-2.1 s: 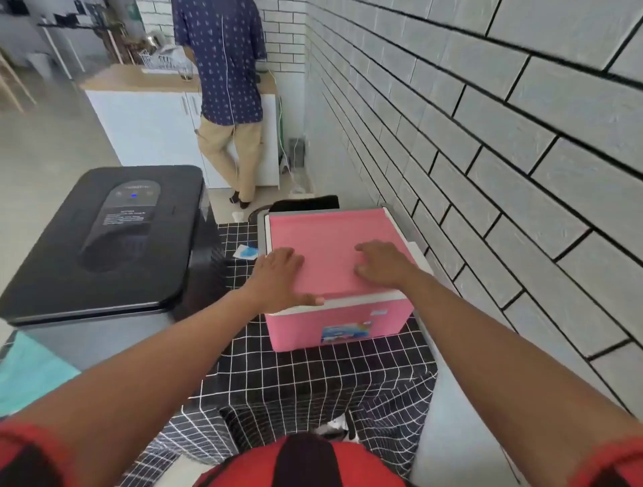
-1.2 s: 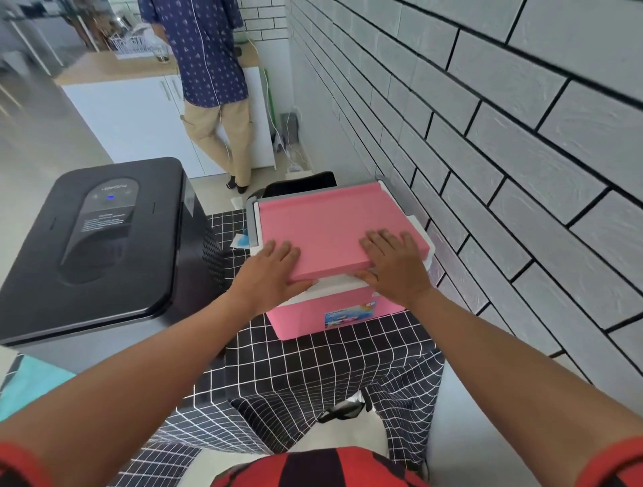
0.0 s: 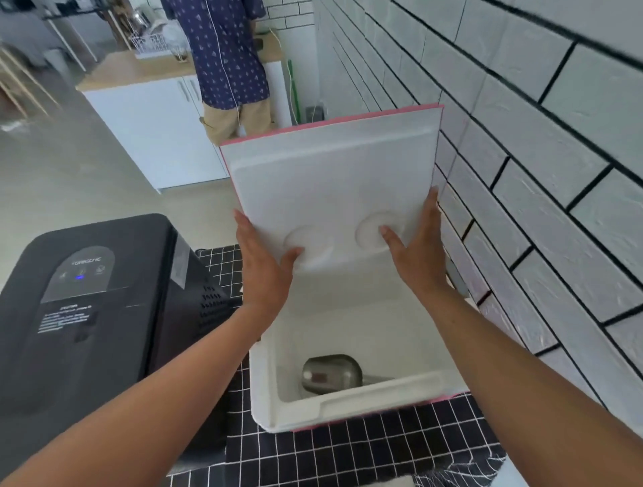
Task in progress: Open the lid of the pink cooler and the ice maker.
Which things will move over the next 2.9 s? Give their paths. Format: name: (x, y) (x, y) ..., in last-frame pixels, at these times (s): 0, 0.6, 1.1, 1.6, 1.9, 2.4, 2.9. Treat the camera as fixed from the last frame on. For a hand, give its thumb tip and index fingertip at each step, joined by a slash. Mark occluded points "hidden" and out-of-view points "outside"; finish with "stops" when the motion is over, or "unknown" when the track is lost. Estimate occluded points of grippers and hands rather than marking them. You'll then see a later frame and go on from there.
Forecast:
pink cooler lid with white underside: (337, 186) (335, 215) (332, 219) stops
black ice maker lid: (55, 377) (55, 377) (55, 377) (71, 368) (53, 389) outside (11, 280)
left hand: (300, 242)/(236, 213) (283, 238)/(260, 221) (248, 260)/(240, 230) (22, 419)/(14, 385) outside outside outside
right hand: (384, 225)/(436, 188) (382, 232)/(399, 213) (327, 274)/(321, 246) (117, 419)/(125, 356) (93, 486)/(104, 391) (14, 399)/(40, 327) (36, 295)/(69, 236)

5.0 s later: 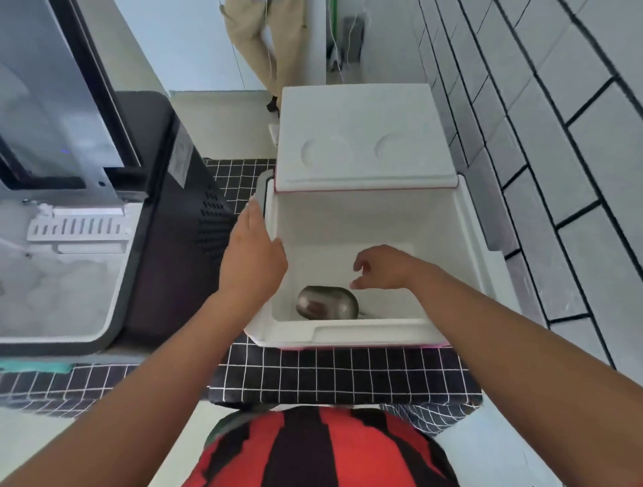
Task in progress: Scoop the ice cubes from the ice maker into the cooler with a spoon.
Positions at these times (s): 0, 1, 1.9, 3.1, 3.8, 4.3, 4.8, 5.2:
metal ice scoop: (330, 303) (326, 290) (151, 202) (60, 281) (48, 284) (43, 285) (42, 272) (60, 264)
ice cubes: (50, 296) (50, 296) (50, 296) (50, 296) (25, 294) (32, 292) (27, 273) (54, 263)
left hand: (276, 236)/(251, 197) (274, 236)/(256, 197) (13, 225)/outside outside outside outside outside outside
right hand: (350, 285)/(355, 268) (354, 288)/(356, 284) (206, 238)/(205, 240) (93, 275)/(105, 268) (83, 278)/(91, 275) (69, 280)/(83, 276) (83, 275)/(94, 268) (101, 269)/(107, 244)

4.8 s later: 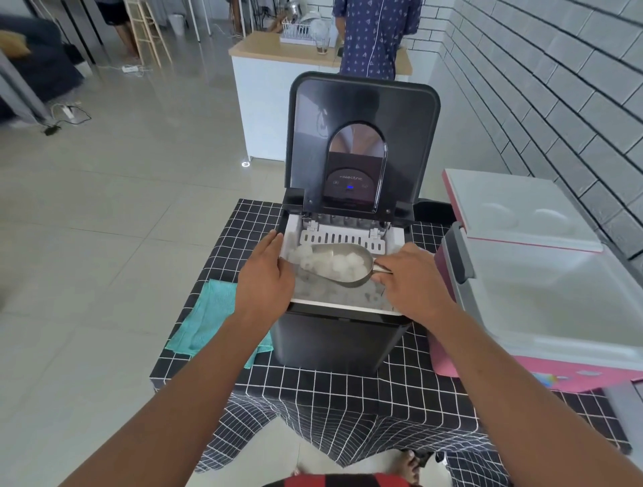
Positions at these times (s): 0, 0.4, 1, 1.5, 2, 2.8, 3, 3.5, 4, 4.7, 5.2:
metal ice scoop: (342, 265) (356, 262) (498, 254) (539, 312) (542, 308) (455, 232) (387, 239) (359, 278) (336, 284) (335, 280) (347, 268)
ice cubes: (335, 264) (349, 260) (501, 253) (545, 312) (340, 283) (340, 283) (340, 283) (340, 283) (316, 283) (323, 277) (340, 265)
left hand: (278, 258)/(279, 234) (280, 259)/(280, 234) (433, 237)/(431, 209) (484, 294)/(472, 256) (475, 288)/(481, 264) (356, 251)/(358, 221) (295, 264)/(289, 230) (278, 267)/(280, 228) (281, 264)/(283, 227) (279, 258)/(282, 229) (279, 259)/(282, 230)
right hand: (372, 272)/(375, 268) (388, 269)/(387, 253) (537, 273)/(538, 273) (572, 320)/(571, 320) (579, 317)/(579, 320) (485, 253)/(490, 250) (422, 249)/(423, 250) (386, 263)/(379, 266) (365, 278)/(367, 284) (360, 285)/(366, 280) (376, 281)/(379, 268)

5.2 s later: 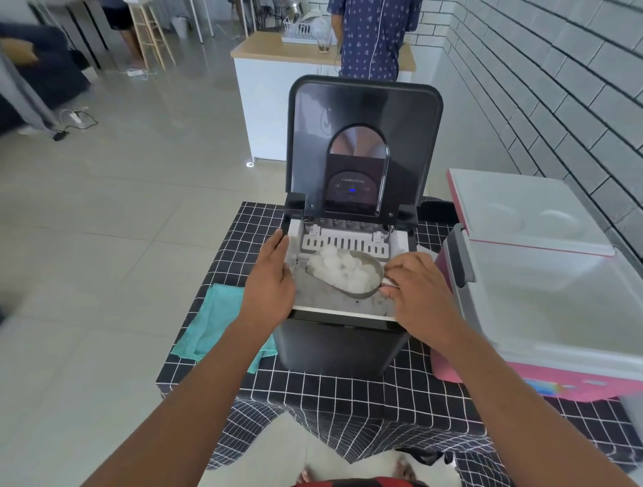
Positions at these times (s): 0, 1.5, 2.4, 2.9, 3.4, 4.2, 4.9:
metal ice scoop: (350, 273) (544, 313) (547, 290) (498, 226) (384, 271) (339, 289) (338, 280)
ice cubes: (343, 270) (546, 310) (346, 290) (346, 290) (346, 290) (324, 291) (328, 278)
left hand: (281, 265)/(284, 235) (476, 287)/(467, 248) (482, 281)/(475, 249) (368, 249)/(363, 220) (288, 269)/(280, 234) (285, 265)/(286, 231) (285, 264)/(284, 234)
right hand: (379, 286)/(382, 273) (571, 326)/(577, 327) (579, 311)/(576, 310) (525, 252)/(539, 253) (415, 252)/(417, 256) (360, 291)/(361, 288) (363, 288)/(369, 283)

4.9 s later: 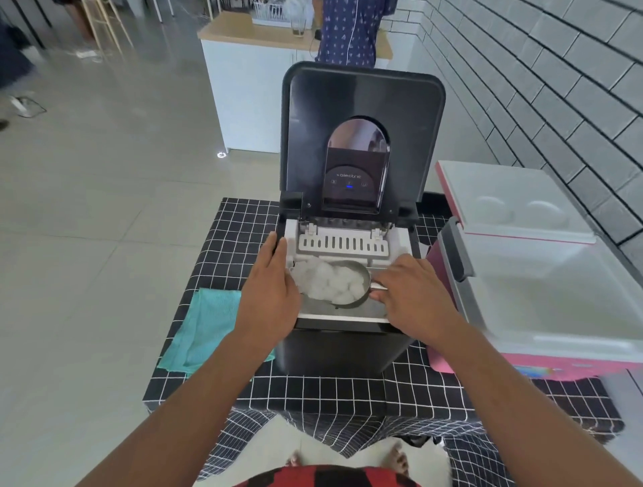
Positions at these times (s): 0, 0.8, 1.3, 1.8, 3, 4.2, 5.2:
metal ice scoop: (340, 282) (354, 275) (434, 255) (574, 275) (537, 282) (342, 295) (334, 290)
ice cubes: (330, 281) (347, 273) (430, 253) (592, 271) (364, 287) (323, 294) (322, 289)
left hand: (284, 269)/(281, 237) (284, 269)/(282, 238) (345, 263)/(348, 234) (495, 265)/(487, 250) (487, 281)/(473, 249) (286, 275)/(279, 238) (286, 272)/(279, 239)
right hand: (367, 290)/(371, 283) (386, 291)/(385, 278) (474, 282)/(473, 275) (617, 307)/(620, 301) (572, 300)/(572, 304) (375, 283)/(371, 287) (359, 291)/(361, 283)

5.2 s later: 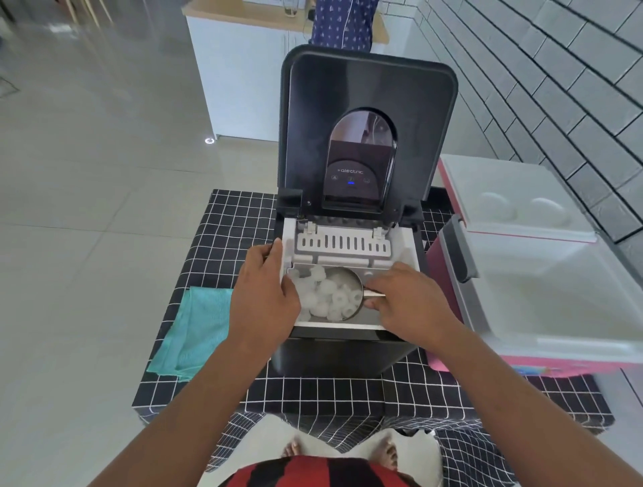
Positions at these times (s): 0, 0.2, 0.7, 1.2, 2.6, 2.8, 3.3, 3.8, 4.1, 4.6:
metal ice scoop: (336, 293) (339, 285) (361, 274) (443, 263) (540, 293) (545, 284) (474, 235) (380, 279) (366, 285) (365, 295)
ice cubes: (323, 294) (328, 286) (353, 273) (435, 258) hidden hidden hidden hidden hidden (329, 305)
left hand: (285, 275)/(277, 239) (284, 274)/(279, 240) (284, 275)/(278, 241) (346, 264)/(340, 229) (487, 292)/(472, 251) (505, 277)/(498, 247) (358, 254)/(351, 223) (281, 274)/(271, 234) stops
right hand: (361, 294)/(363, 286) (368, 293)/(371, 284) (398, 289)/(397, 276) (480, 289)/(481, 278) (586, 304)/(570, 305) (594, 302)/(585, 300) (517, 253)/(514, 252) (411, 274)/(405, 275) (388, 264)/(387, 268) (386, 270)/(382, 278)

